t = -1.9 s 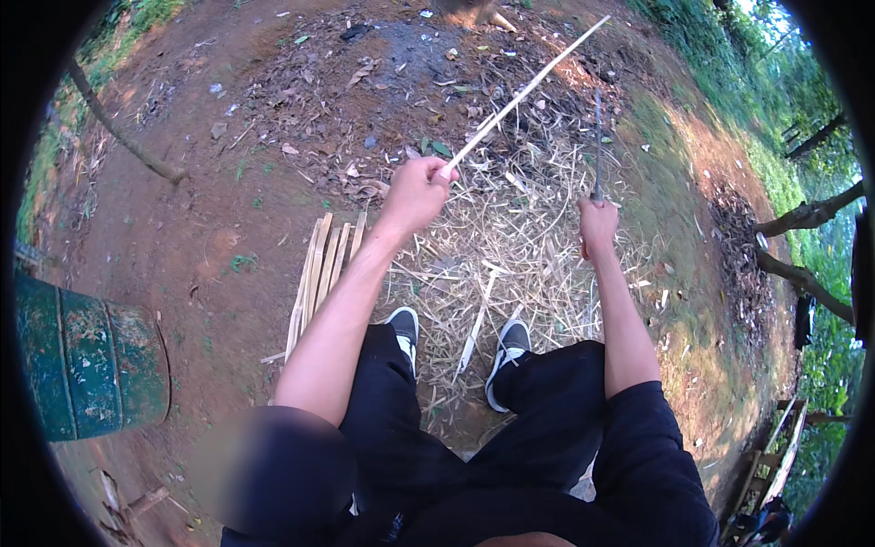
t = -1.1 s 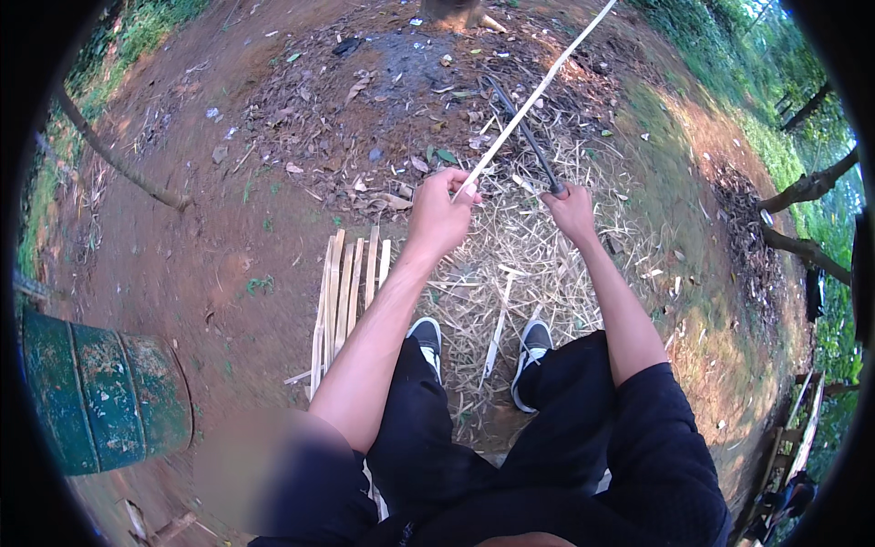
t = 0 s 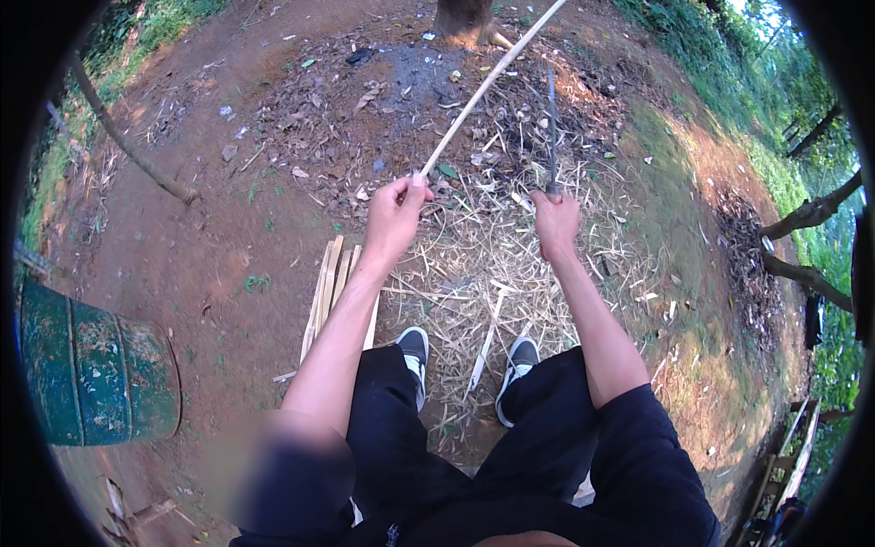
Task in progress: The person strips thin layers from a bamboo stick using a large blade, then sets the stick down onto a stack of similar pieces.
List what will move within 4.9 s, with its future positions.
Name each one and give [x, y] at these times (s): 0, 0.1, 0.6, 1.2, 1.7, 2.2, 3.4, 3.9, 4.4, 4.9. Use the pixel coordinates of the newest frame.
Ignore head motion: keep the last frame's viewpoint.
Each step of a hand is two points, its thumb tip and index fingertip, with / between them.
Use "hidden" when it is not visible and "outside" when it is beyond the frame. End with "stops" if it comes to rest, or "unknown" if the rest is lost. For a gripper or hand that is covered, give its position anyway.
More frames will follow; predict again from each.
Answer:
machete with a reddish handle: [552, 144] [568, 137] [485, 177] [529, 141] [507, 169] [505, 186] [499, 178] [498, 180] [528, 166] [598, 158]
thin pale bamboo strip: [484, 86] [475, 82] [541, 125] [552, 137] [559, 149] [549, 164] [539, 188] [533, 189] [501, 203] [506, 219]
left hand: [420, 176]/[428, 199] [413, 182]/[419, 200] [442, 215]/[433, 232] [442, 223]/[436, 237] [450, 228]/[441, 244] [446, 231]/[436, 243] [439, 238]/[415, 261] [431, 242]/[408, 265] [413, 250]/[389, 272] [432, 250]/[414, 277]
right hand: [536, 193]/[542, 209] [535, 188]/[540, 204] [535, 209]/[542, 205] [555, 198]/[557, 199] [545, 214]/[550, 216] [554, 223]/[558, 225] [546, 217]/[553, 219] [551, 217]/[555, 219] [563, 211]/[567, 217] [558, 179]/[557, 193]

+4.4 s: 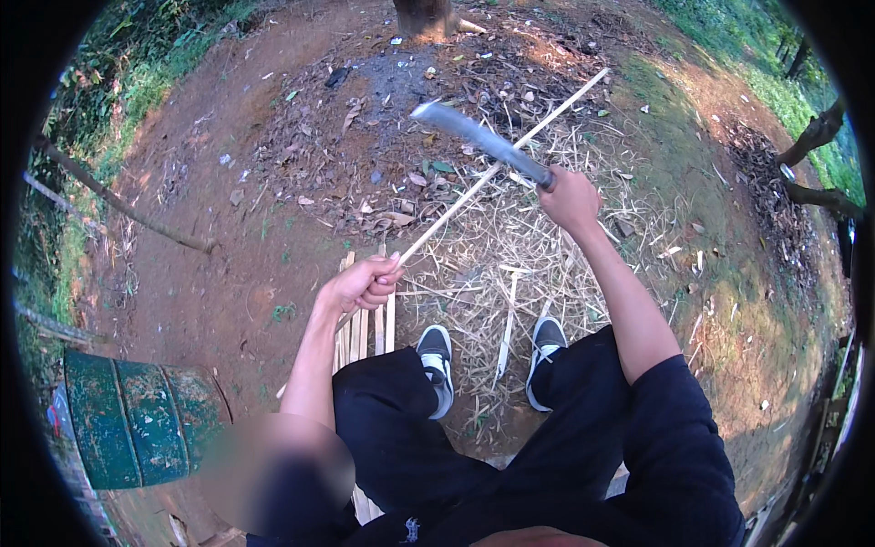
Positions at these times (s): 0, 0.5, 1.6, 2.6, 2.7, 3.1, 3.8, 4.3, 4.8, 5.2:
machete with a reddish handle: [496, 146] [558, 120] [442, 179] [439, 151] [422, 170] [450, 160] [481, 138] [570, 117] [465, 148] [471, 142]
thin pale bamboo strip: [472, 191] [482, 205] [454, 184] [441, 201] [448, 197] [432, 214] [441, 208] [425, 203] [296, 180] [318, 205]
left hand: [396, 255]/[376, 281] [415, 252]/[404, 281] [452, 196]/[457, 200] [450, 195]/[453, 213] [455, 194]/[457, 213] [452, 195]/[452, 214] [455, 199]/[452, 220] [436, 192]/[436, 205] [356, 160]/[365, 156] [379, 166]/[385, 165]
right hand: [544, 184]/[550, 188] [521, 153]/[526, 167] [501, 197]/[510, 193] [488, 190]/[498, 192] [480, 197]/[489, 197] [508, 192]/[514, 190] [526, 183]/[533, 185] [571, 170]/[578, 175] [512, 187]/[525, 187] [505, 183]/[521, 190]

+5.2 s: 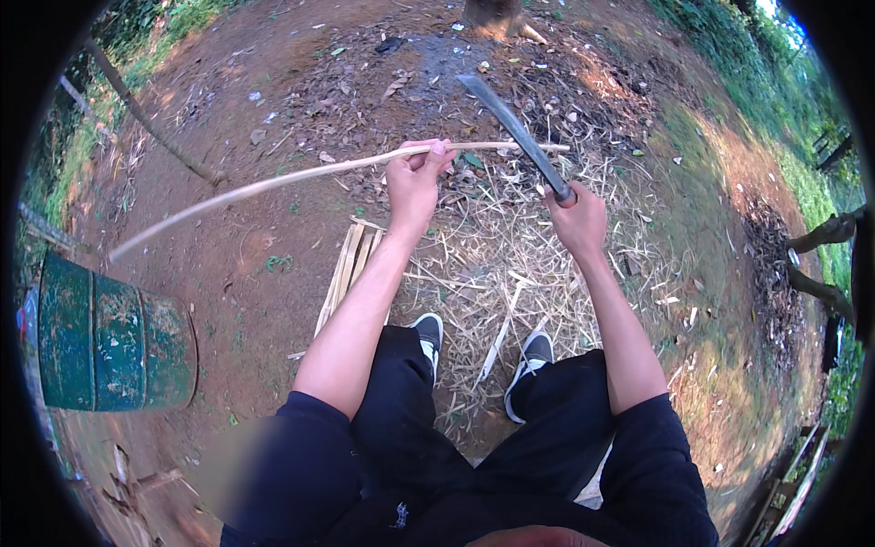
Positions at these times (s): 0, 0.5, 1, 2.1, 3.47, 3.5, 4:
machete with a reddish handle: [526, 144] [498, 152] [524, 145] [456, 154] [374, 223] [374, 222] [365, 227]
thin pale bamboo strip: [366, 161] [430, 152] [420, 134] [350, 360] [351, 394] stops
left hand: [437, 141]/[440, 141] [431, 143]/[438, 144] [433, 139]/[440, 141] [339, 355]/[347, 338] [320, 498]/[305, 507] [320, 499]/[306, 507] [309, 512]/[314, 502]
right hand: [549, 193]/[561, 204] [528, 196]/[547, 210] [533, 195]/[550, 196] [483, 197]/[502, 198] [412, 242]/[428, 220] [411, 242]/[428, 221] [403, 246]/[422, 229]

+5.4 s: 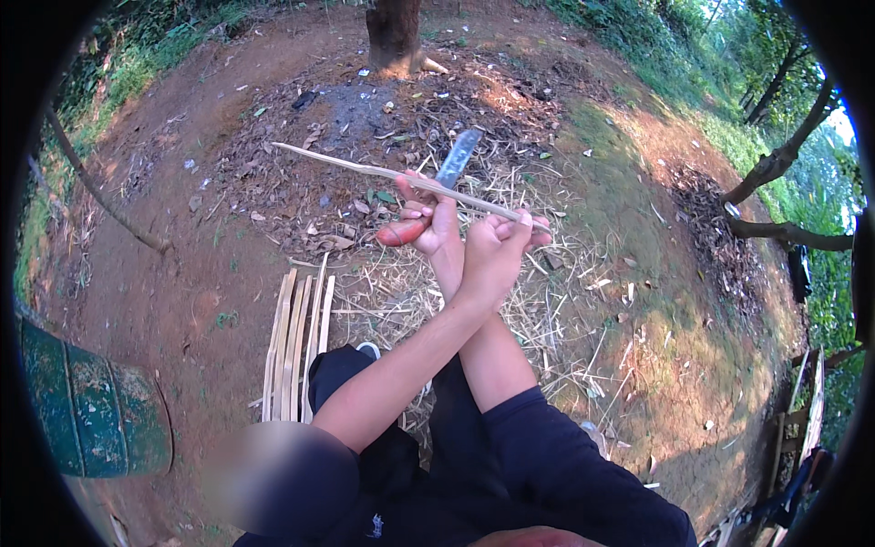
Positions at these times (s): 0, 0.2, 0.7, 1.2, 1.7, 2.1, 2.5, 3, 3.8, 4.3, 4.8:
machete with a reddish handle: [440, 187] [454, 187] [472, 176] [480, 184] [464, 209] [445, 216] [443, 217] [440, 218] [430, 211] [416, 216] [414, 219]
bamboo strip with pointed ends: [424, 185] [432, 181] [468, 194] [426, 177] [393, 156] [390, 167] [395, 175] [385, 160] [316, 121] [257, 125] [342, 102]
left hand: [529, 212]/[535, 219] [535, 236]/[539, 246] [408, 196]/[410, 169] [391, 177]/[392, 178] [359, 162]/[356, 180] [355, 162]/[359, 176] [353, 166]/[359, 188] [352, 164]/[350, 172] [294, 156]/[287, 150] [300, 153]/[298, 146] [356, 158]/[347, 152]
right hand: [427, 174]/[411, 174] [438, 174]/[431, 171] [460, 184]/[452, 180] [470, 177]/[453, 168] [446, 202]/[440, 203] [428, 210]/[422, 213] [424, 213]/[419, 215] [422, 213]/[417, 216] [410, 215]/[409, 219] [397, 218]/[396, 224] [394, 220]/[393, 226]

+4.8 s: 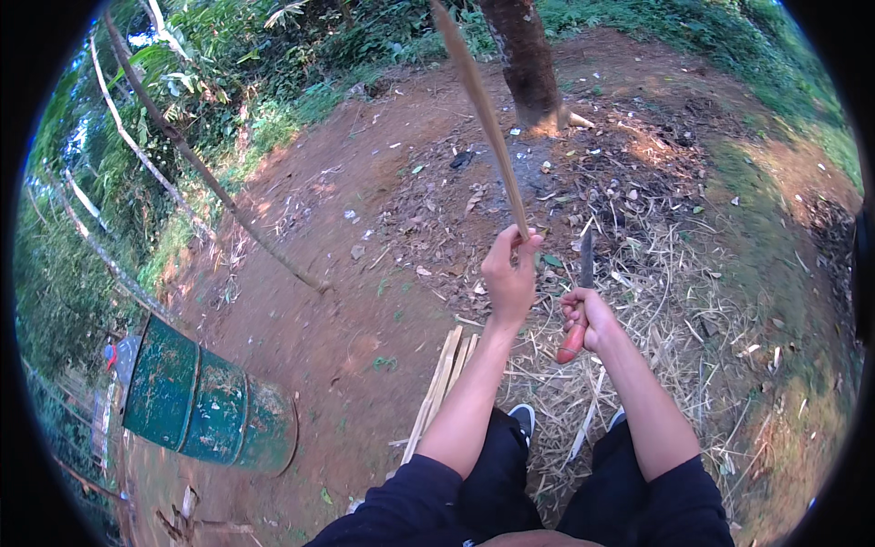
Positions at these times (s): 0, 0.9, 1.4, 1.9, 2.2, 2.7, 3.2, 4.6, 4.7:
bamboo strip with pointed ends: [506, 171] [559, 282] [566, 279] [570, 284] [529, 319] [530, 321] [594, 217] [296, 374] [303, 384]
left hand: [535, 237]/[526, 230] [479, 253]/[488, 233] [475, 253]/[484, 233] [479, 252]/[488, 233] [473, 243]/[477, 235] [480, 243]/[478, 239] [485, 251]/[505, 221] [277, 426]/[278, 423] [283, 442]/[283, 439]

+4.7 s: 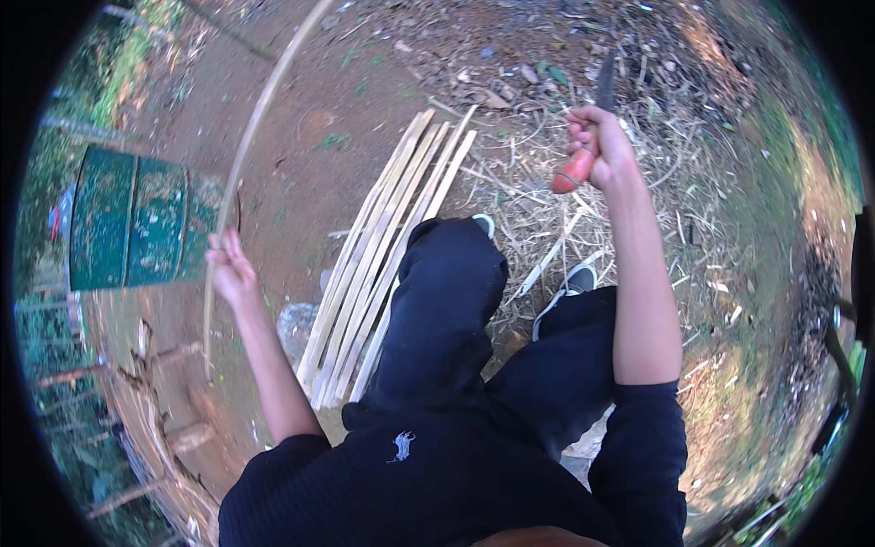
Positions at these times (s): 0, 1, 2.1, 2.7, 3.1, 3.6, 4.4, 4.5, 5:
machete with a reddish handle: [597, 120] [566, 120] [614, 121] [649, 148] [645, 147] [635, 135] [675, 114] [673, 105] [609, 28]
thin pale bamboo strip: [412, 223] [412, 223] [412, 223] [409, 228] [401, 228] [391, 198] [465, 29] [461, 42] [522, 29]
bamboo strip with pointed ends: [237, 167] [332, 271] hidden [353, 229] stops
left hand: [210, 244]/[213, 239] [311, 303]/[315, 297] [447, 151]/[446, 156] [417, 244]/[408, 240] [393, 244]/[393, 236] [397, 196]/[387, 190] outside [521, 4]/outside [548, 25]/[556, 32]
right hand: [575, 109]/[574, 113] [548, 113]/[547, 117] [593, 110]/[591, 113] [631, 138]/[629, 140] [625, 136]/[624, 139] [613, 128]/[613, 131] [639, 106]/[644, 117] [638, 101]/[643, 113] [610, 96]/[621, 117]

